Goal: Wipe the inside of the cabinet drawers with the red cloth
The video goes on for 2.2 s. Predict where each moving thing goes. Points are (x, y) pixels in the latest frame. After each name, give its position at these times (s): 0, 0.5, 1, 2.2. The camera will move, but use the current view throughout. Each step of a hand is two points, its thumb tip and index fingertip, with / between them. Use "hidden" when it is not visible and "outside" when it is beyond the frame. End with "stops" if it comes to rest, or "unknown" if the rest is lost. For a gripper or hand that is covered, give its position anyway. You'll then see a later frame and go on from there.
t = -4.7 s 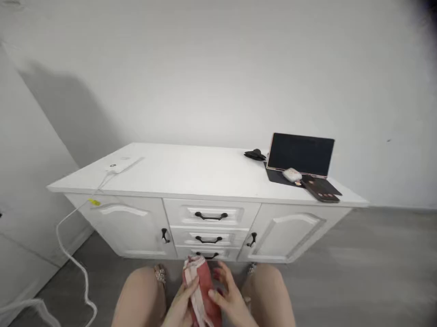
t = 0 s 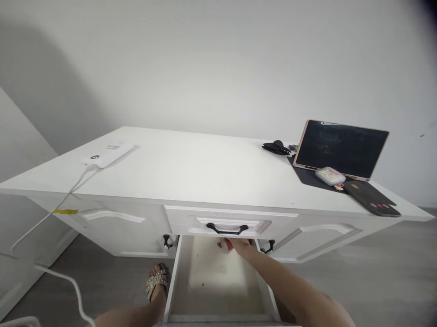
red and white cloth: hidden (229, 261) (236, 280) (176, 271)

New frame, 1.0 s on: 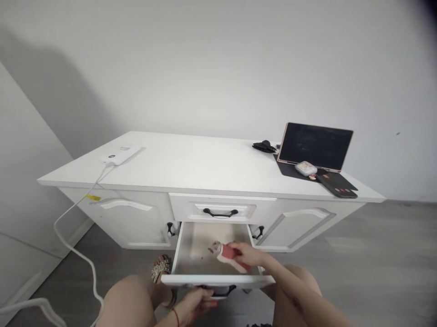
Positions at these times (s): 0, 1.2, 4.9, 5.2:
red and white cloth: (229, 255) (179, 249) (263, 239) (250, 247)
white drawer with black handle: (218, 286) hidden (215, 229) (215, 231)
right hand: (238, 260)/(225, 255) (180, 259)/(175, 254) (264, 230)/(259, 239) (255, 235)/(247, 245)

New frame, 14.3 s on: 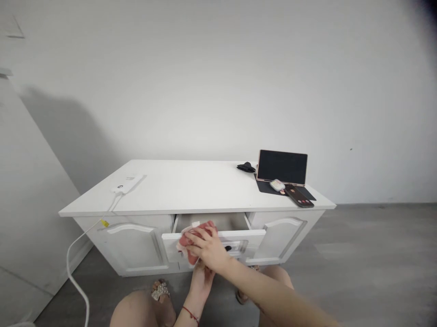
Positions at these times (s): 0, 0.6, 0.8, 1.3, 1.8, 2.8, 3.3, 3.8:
red and white cloth: (196, 240) (240, 254) (225, 262) (187, 254) (237, 233) (253, 251) (261, 259) hidden
white drawer with black handle: (214, 245) (215, 245) (215, 245) (215, 245) (213, 243) (213, 226) stops
left hand: (204, 248)/(221, 259) (209, 251)/(209, 252) (209, 256)/(207, 252) (170, 279)/(163, 279) (212, 251)/(211, 246) (211, 227)/(208, 230) (211, 241)/(208, 241) (209, 246)/(206, 246)
right hand: (192, 255)/(186, 250) (239, 259)/(242, 252) (214, 263)/(215, 258) (186, 251)/(185, 248) (236, 239)/(228, 232) unknown

